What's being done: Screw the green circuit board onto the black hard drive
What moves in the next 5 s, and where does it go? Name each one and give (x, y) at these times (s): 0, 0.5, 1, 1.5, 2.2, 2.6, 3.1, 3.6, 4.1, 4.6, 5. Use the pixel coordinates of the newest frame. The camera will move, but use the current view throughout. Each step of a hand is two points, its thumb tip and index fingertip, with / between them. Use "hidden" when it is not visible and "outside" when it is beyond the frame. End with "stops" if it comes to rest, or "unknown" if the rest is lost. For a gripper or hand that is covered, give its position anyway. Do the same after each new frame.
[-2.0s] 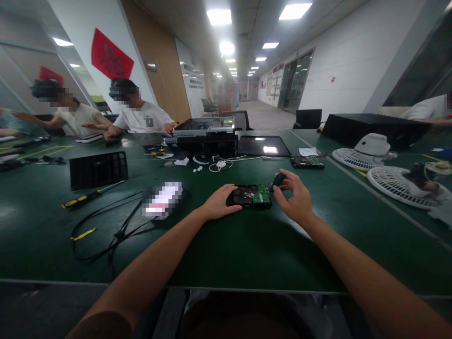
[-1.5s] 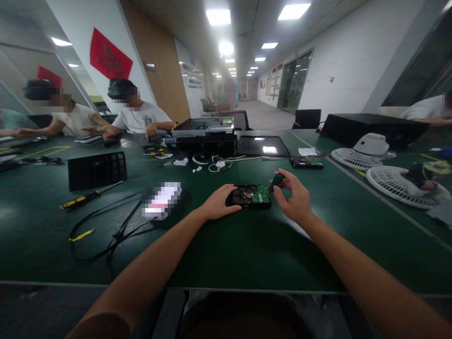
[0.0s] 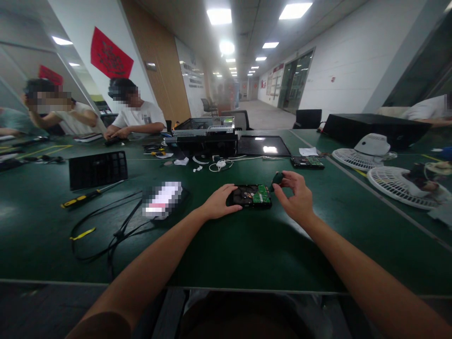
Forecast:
right hand: (275, 185)/(283, 172) (274, 185)/(283, 174) (275, 186)/(280, 173) (276, 185)/(280, 173) (276, 186)/(278, 171) (277, 185)/(278, 170) (275, 188)/(280, 172) (275, 188)/(278, 168) stops

